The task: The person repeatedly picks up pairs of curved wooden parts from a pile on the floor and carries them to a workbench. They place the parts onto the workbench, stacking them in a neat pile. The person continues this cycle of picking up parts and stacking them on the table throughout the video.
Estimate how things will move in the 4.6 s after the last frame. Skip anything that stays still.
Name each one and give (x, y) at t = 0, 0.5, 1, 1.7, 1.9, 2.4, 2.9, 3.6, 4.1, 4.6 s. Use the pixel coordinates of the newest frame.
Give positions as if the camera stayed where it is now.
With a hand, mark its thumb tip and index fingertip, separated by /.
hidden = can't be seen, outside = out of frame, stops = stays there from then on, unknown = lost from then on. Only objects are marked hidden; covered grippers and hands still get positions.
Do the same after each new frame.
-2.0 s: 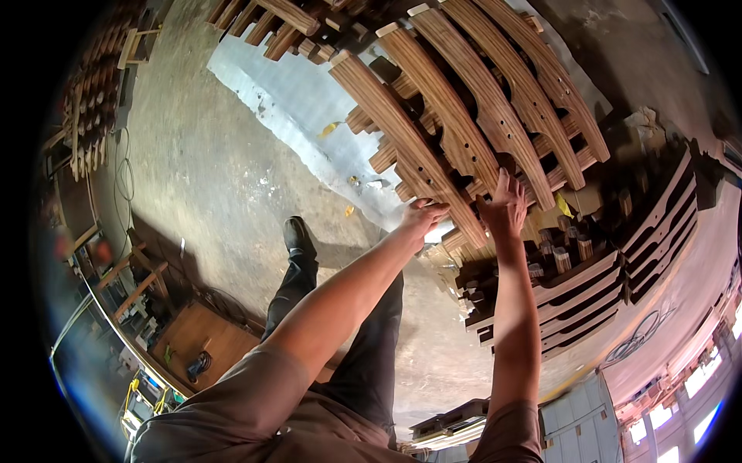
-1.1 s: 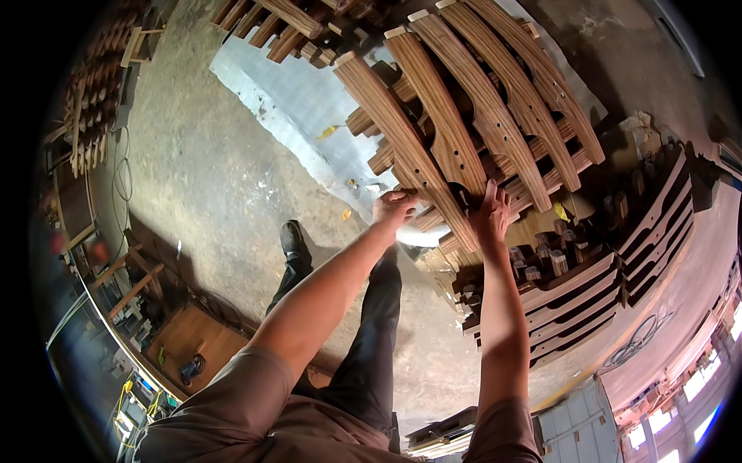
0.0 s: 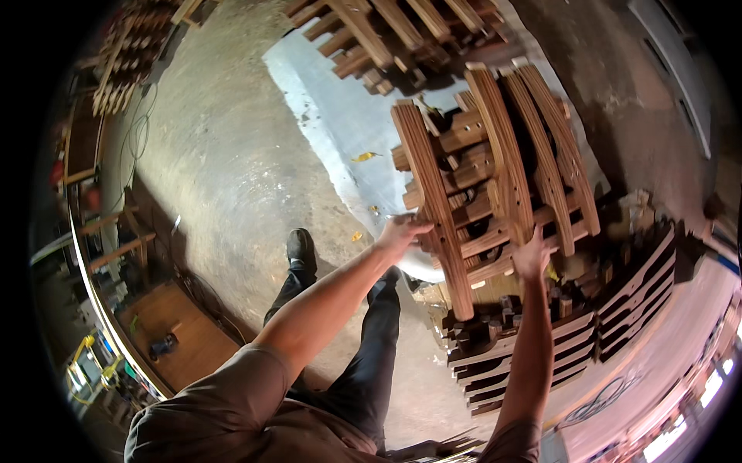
curved wooden part: (431, 203) (215, 280) (118, 297) (95, 316) (96, 315) (93, 319) (97, 308) (101, 310) (97, 315) (101, 325)
curved wooden part: (499, 168) (385, 276) (120, 235) (85, 251) (86, 260) (81, 284) (87, 293) (90, 305) (92, 304) (97, 317)
curved wooden part: (509, 156) (369, 256) (119, 222) (84, 244) (86, 252) (81, 279) (85, 292) (86, 295) (88, 294) (89, 312)
left hand: (435, 225)/(423, 214) (217, 299)/(222, 288) (119, 313)/(121, 308) (97, 323)/(101, 321) (96, 322)/(101, 319) (94, 324)/(97, 322) (98, 313)/(99, 313) (101, 314)/(105, 319) (98, 306)/(99, 316) (106, 324)/(104, 328)
right hand: (516, 244)/(538, 222) (410, 351)/(433, 322) (152, 285)/(147, 249) (89, 240)/(89, 229) (88, 245)/(87, 237) (81, 268)/(80, 264) (87, 279)/(87, 275) (90, 286)/(87, 280) (93, 284)/(90, 279) (99, 312)/(93, 301)

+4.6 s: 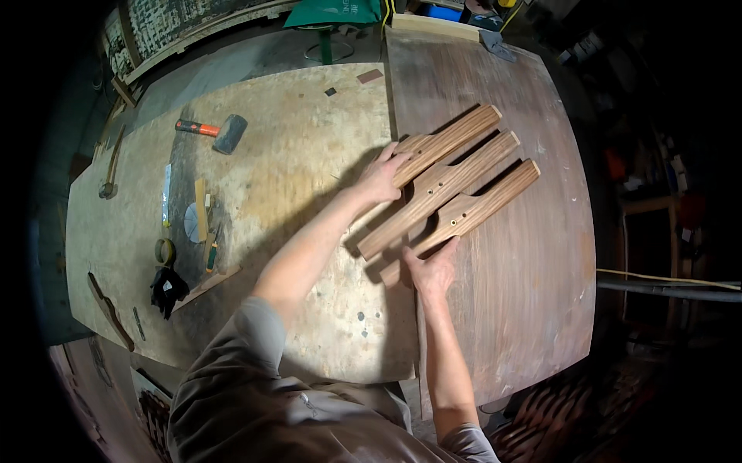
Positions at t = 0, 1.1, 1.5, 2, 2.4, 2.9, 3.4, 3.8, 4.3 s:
curved wooden part: (423, 156) (421, 93) (423, 74) (415, 62) (415, 65) (415, 65) hidden hidden hidden
curved wooden part: (439, 189) (432, 122) (429, 99) (421, 83) (418, 86) (418, 86) hidden hidden hidden
curved wooden part: (464, 216) (435, 151) (435, 124) (429, 107) (427, 114) (427, 114) hidden hidden hidden
left hand: (394, 192)/(409, 153) (360, 120)/(340, 99) (368, 92)/(353, 76) (360, 84)/(340, 70) (283, 277)/(278, 268) (272, 447)/(266, 444) outside outside outside
right hand: (406, 252)/(460, 238) (425, 165)/(440, 164) (430, 136)/(437, 136) (429, 121)/(438, 120) (386, 287)/(390, 274) (307, 424)/(295, 413) (305, 447)/(293, 440) (255, 454)/(245, 448) (217, 456)/(211, 453)

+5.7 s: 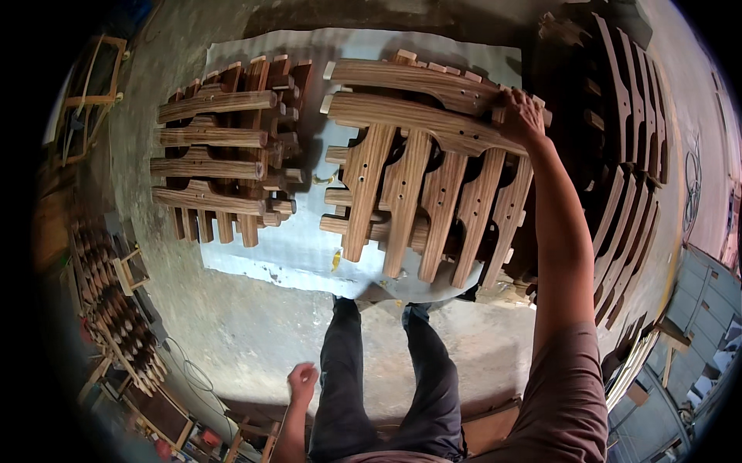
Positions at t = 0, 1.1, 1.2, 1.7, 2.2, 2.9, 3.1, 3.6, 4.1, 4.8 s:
curved wooden part: (438, 125) (450, 167) (461, 181) (460, 419) outside outside outside outside outside outside
curved wooden part: (438, 87) (482, 148) (488, 165) (498, 438) outside outside outside outside outside outside
curved wooden part: (366, 185) (363, 146) (358, 143) (329, 264) outside outside outside outside outside outside
curved wooden part: (406, 194) (402, 171) (396, 165) (349, 237) outside outside outside outside outside outside
left hand: (316, 371)/(312, 366) (392, 243)/(372, 219) (378, 240)/(362, 219) (253, 333)/(264, 311) outside outside outside outside outside outside
right hand: (499, 121)/(507, 88) (467, 246)/(475, 228) (471, 277)/(477, 255) outside outside outside outside outside outside outside

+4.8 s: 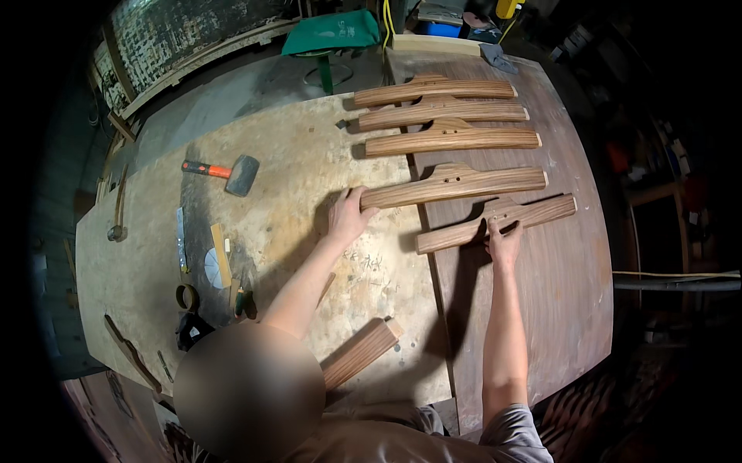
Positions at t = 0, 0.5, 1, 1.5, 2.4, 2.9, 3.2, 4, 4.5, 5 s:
curved wooden part: (452, 185) (453, 169) (455, 168) (453, 167) (446, 124) stops
curved wooden part: (499, 221) (486, 210) (478, 203) (460, 202) (452, 153) stops
curved wooden part: (325, 289) (325, 289) (325, 289) (325, 289) (299, 322) (291, 332) (278, 331) (465, 234) (524, 125) (521, 113)
curved wooden part: (348, 362) (348, 362) (348, 362) (348, 362) (348, 362) (348, 362) (348, 362) (348, 362) (335, 370) (329, 363)
left hand: (375, 210)/(362, 189) (383, 183)/(365, 167) (380, 177)/(356, 178) (376, 215)/(349, 197) (375, 145)/(359, 126) (307, 349)/(281, 324) (285, 340)/(260, 325) (396, 279)/(384, 252) (330, 391)/(320, 370) (330, 389)/(313, 369)
right hand: (491, 222)/(516, 219) (488, 203)/(502, 212) (479, 207)/(491, 214) (480, 218)/(486, 187) (470, 170)/(474, 143) (405, 314)/(402, 301) (360, 375)/(357, 360) (455, 335)/(470, 312) (527, 196)/(537, 184) (520, 193)/(532, 180)

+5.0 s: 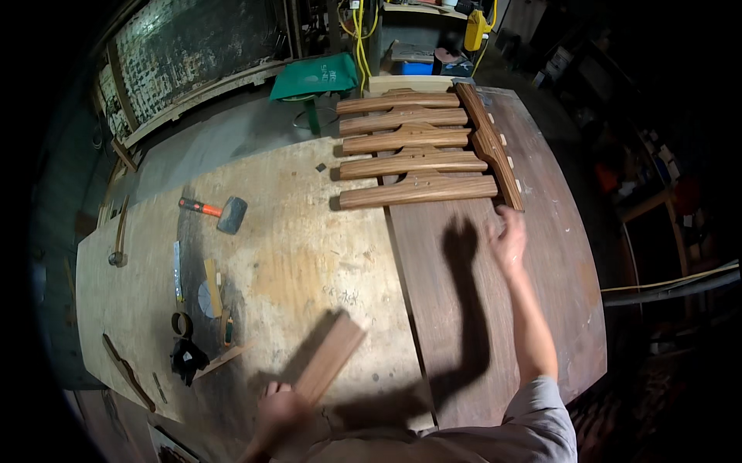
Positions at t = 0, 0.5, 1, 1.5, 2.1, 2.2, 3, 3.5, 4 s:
curved wooden part: (307, 388) (361, 274) (459, 157) (463, 139) (457, 146) stops
left hand: (310, 413)/(293, 393) (375, 279)/(355, 265) (368, 367)/(365, 353) (324, 378)/(320, 371) (293, 445)/(288, 440) outside outside outside outside
right hand: (490, 222)/(500, 208) (388, 374)/(415, 341) (469, 232)/(488, 212) (483, 190)/(491, 174) (365, 432)/(359, 426) (354, 446)/(347, 441) outside outside outside

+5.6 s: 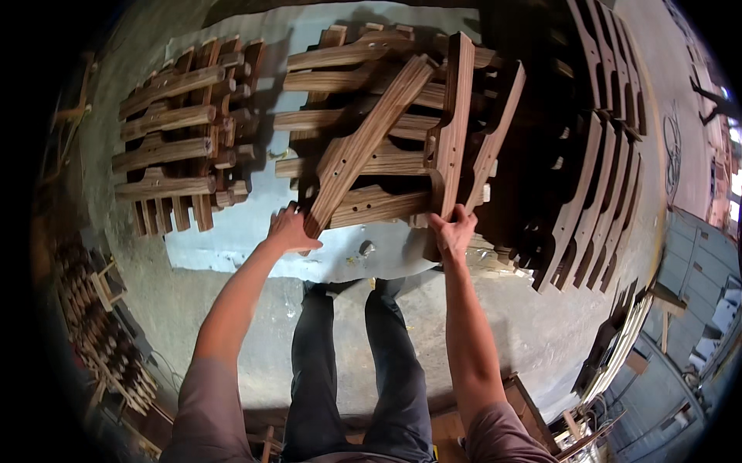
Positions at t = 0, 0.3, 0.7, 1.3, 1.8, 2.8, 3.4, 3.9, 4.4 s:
curved wooden part: (362, 148) (357, 147) (367, 223) hidden outside outside outside outside outside
curved wooden part: (450, 145) (447, 143) (538, 245) outside outside outside outside stops
curved wooden part: (492, 145) (491, 148) (570, 249) outside outside outside outside stops
curved wooden part: (371, 206) (375, 211) (394, 252) outside outside outside outside outside outside
left hand: (319, 245)/(305, 209) (312, 255)/(302, 232) (303, 301)/(315, 299) outside outside outside outside outside outside
right hand: (431, 216)/(446, 212) (418, 216)/(436, 213) (461, 337)/(465, 323) outside outside outside outside stops

